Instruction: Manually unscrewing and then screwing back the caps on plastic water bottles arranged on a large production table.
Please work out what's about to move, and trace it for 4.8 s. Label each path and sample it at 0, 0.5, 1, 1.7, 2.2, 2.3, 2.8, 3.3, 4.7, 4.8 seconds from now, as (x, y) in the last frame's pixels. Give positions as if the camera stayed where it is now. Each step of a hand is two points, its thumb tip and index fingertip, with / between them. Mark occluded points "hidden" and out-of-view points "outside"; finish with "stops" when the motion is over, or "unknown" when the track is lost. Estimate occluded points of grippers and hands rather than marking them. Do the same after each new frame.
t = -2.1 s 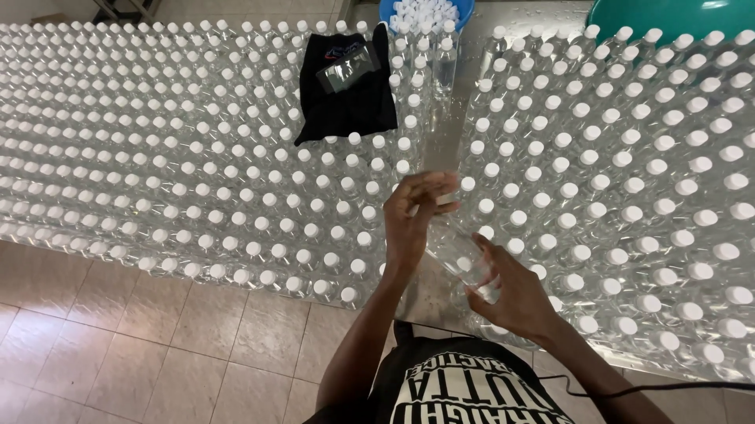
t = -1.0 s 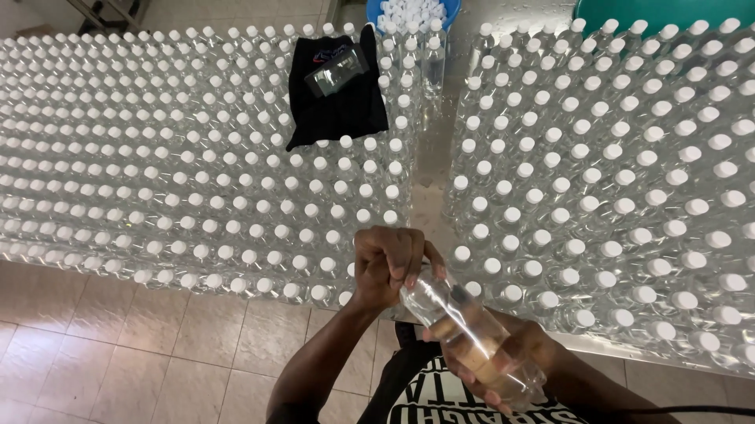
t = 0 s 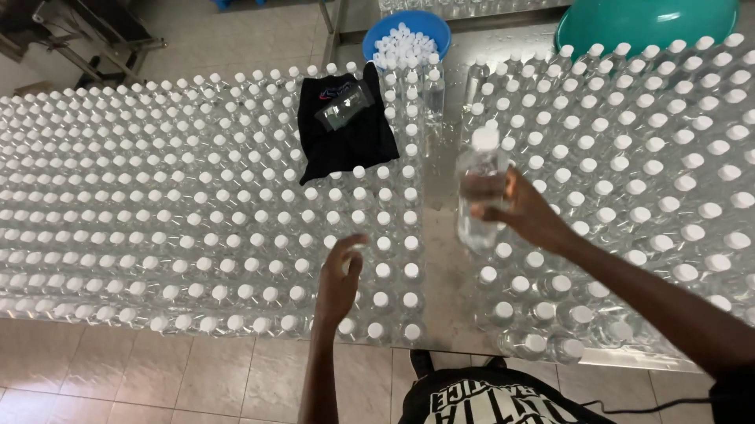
clear water bottle with white cap: (483, 191) (436, 115) (433, 122) stops
clear water bottle with white cap: hidden hidden hidden hidden (460, 133) (458, 133) (447, 163) (520, 279) (530, 267) (534, 270)
left hand: (356, 260)/(365, 237) (325, 332)/(332, 318) (303, 330)/(313, 319) (333, 298)/(346, 283) (381, 319)/(383, 298) (385, 323)/(388, 305) (434, 289)/(422, 252) (524, 280)/(526, 267) (540, 305)/(518, 257) (537, 303)/(510, 254)
right hand: (480, 221)/(484, 178) (424, 124)/(454, 98) (426, 130)/(450, 107) (478, 60)/(444, 50) (456, 114)/(475, 107) (458, 117)/(472, 105) (462, 156)/(468, 140) (520, 200)/(505, 213) (527, 226)/(514, 223) (536, 214)/(522, 208)

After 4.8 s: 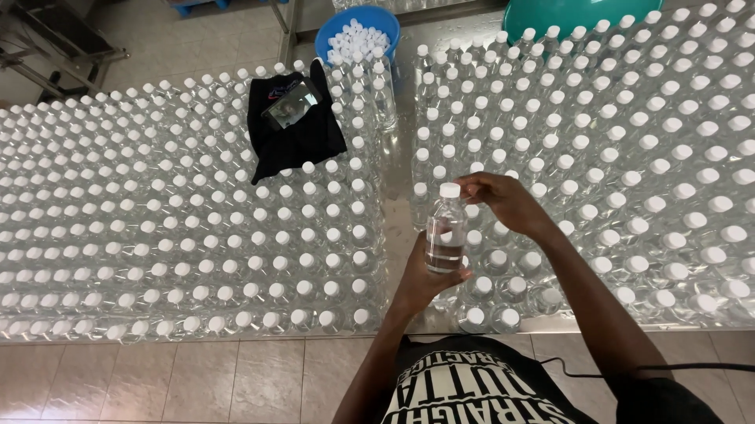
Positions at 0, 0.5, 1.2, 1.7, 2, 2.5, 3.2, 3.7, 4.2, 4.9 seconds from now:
clear water bottle with white cap: (446, 236) (416, 218) (419, 253) (423, 242) (433, 255) (444, 270) (456, 267) (435, 257) (459, 275) (458, 233)
left hand: (470, 272)/(448, 229) (453, 250)/(420, 214) (378, 210)/(378, 201) (365, 203)/(347, 215) (372, 214)/(377, 220) (384, 224)/(365, 225) (383, 234)/(360, 237) (368, 231)/(353, 231) (372, 251)/(374, 264) (429, 217)/(430, 205)
right hand: (471, 189)/(459, 185) (446, 241)/(428, 212) (444, 290)/(432, 241) (453, 289)/(449, 222) (471, 278)/(457, 245) (463, 315)/(482, 291) (493, 313)/(496, 283) (465, 280)/(463, 266) (521, 290)/(516, 269) (486, 198)/(482, 221)

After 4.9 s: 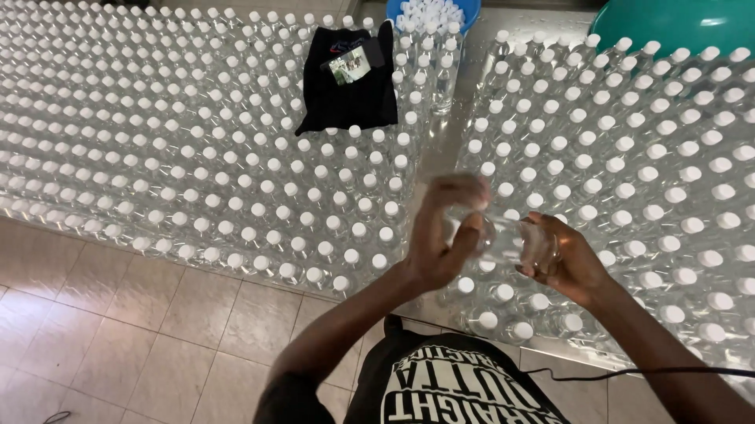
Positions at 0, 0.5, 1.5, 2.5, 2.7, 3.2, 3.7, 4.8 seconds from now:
clear water bottle with white cap: (501, 239) (434, 219) (459, 108) (443, 105) (439, 110) stops
clear water bottle with white cap: (475, 137) (475, 137) hidden hidden hidden (476, 147) (453, 140) (445, 250)
left hand: (482, 216)/(487, 204) (461, 249)/(432, 207) (357, 234)/(334, 204) (334, 242)/(326, 218) (328, 234)/(322, 212) (378, 261)/(382, 244) (367, 273)/(375, 255) (458, 248)/(458, 241)
right hand: (538, 210)/(525, 232) (495, 220)/(492, 204) (453, 89)/(458, 78) (437, 89)/(443, 57) (443, 41)/(439, 23) (473, 121)/(489, 122) (450, 128)/(458, 121) (543, 255)/(543, 233)

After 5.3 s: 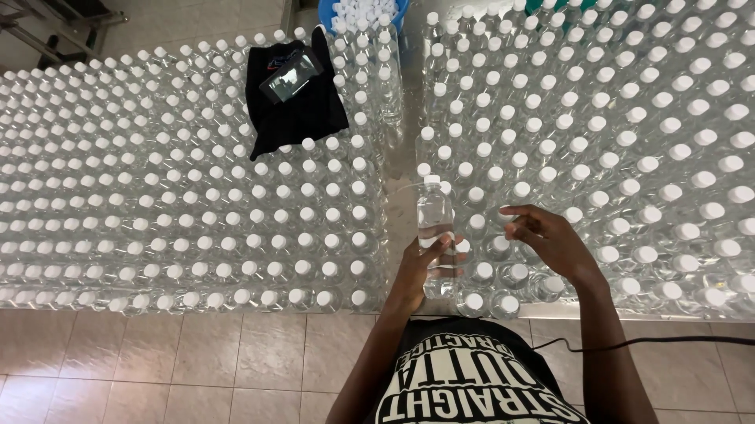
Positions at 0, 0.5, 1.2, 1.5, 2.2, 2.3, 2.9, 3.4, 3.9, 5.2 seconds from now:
clear water bottle with white cap: (436, 236) (436, 230) (432, 220) (472, 246) (465, 230) (465, 235) (472, 231) (475, 236) (468, 262) (470, 261)
left hand: (448, 234)/(448, 228) (453, 246)/(444, 225) (460, 252)/(441, 222) (477, 289)/(474, 247) (473, 264)/(451, 218) (476, 275)/(466, 233) (468, 266)/(449, 226) (479, 273)/(462, 234) (468, 281)/(492, 268) (463, 252)/(491, 266)
right hand: (511, 229)/(502, 210) (501, 231)/(491, 212) (479, 234)/(471, 196) (505, 199)/(482, 174) (495, 196)/(488, 179) (504, 197)/(489, 167) (490, 203)/(493, 195) (503, 203)/(507, 186) (518, 204)/(497, 180) (517, 195)/(502, 185)

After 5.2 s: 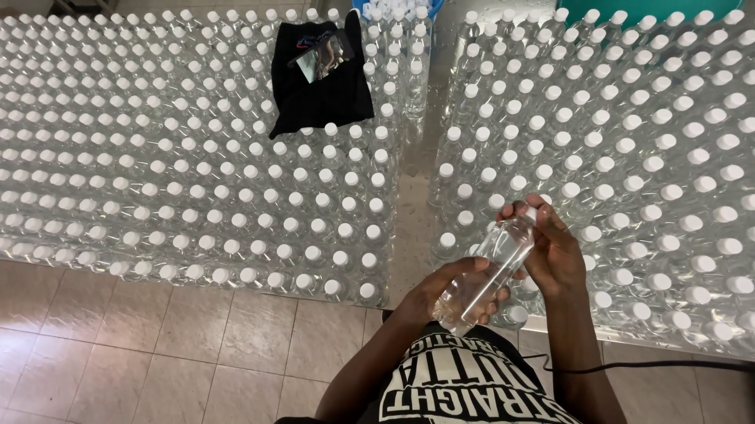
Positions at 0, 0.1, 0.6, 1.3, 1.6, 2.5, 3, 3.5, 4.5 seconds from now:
clear water bottle with white cap: (487, 270) (489, 270) (498, 286) (487, 289) (490, 287) (499, 282) (476, 295) (468, 281) (494, 283)
left hand: (483, 260)/(509, 277) (485, 261)/(506, 278) (474, 271)/(534, 301) (464, 280)/(519, 301) (484, 291)/(525, 299) (494, 294)/(529, 288) (453, 291)/(510, 313) (453, 275)/(502, 293) (509, 291)/(514, 293)
right hand: (543, 209)/(528, 197) (540, 209)/(521, 197) (572, 223)/(557, 226) (545, 229)/(538, 214) (538, 227)/(528, 213) (571, 216)/(532, 193) (550, 230)/(519, 242) (522, 214)/(502, 225) (531, 210)/(512, 227)

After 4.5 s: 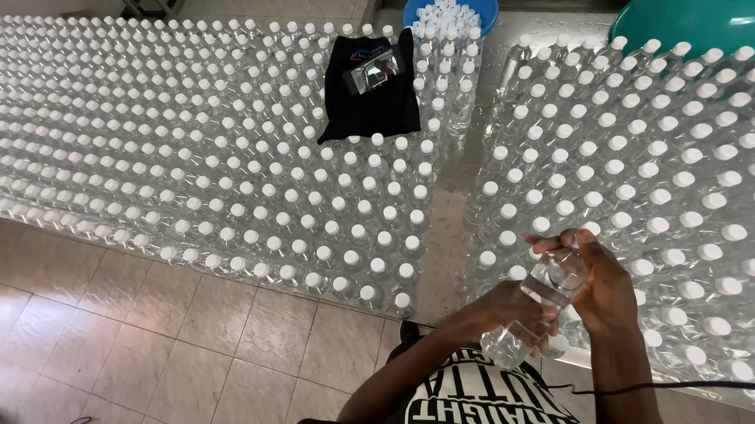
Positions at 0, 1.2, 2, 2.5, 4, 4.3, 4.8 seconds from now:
clear water bottle with white cap: (539, 304) (525, 259) (483, 296) (486, 305) (457, 126) stops
left hand: (555, 313)/(558, 317) (539, 302)/(534, 265) (455, 219)/(462, 236) (451, 229)/(446, 207) (400, 248)/(388, 223) (402, 248)/(394, 223) (429, 254)/(420, 225)
right hand: (586, 233)/(563, 249) (591, 251)/(559, 209) (491, 344)/(494, 284) (538, 352)/(484, 344) (451, 125)/(468, 97) (486, 138)/(503, 133) (476, 159)/(481, 146)

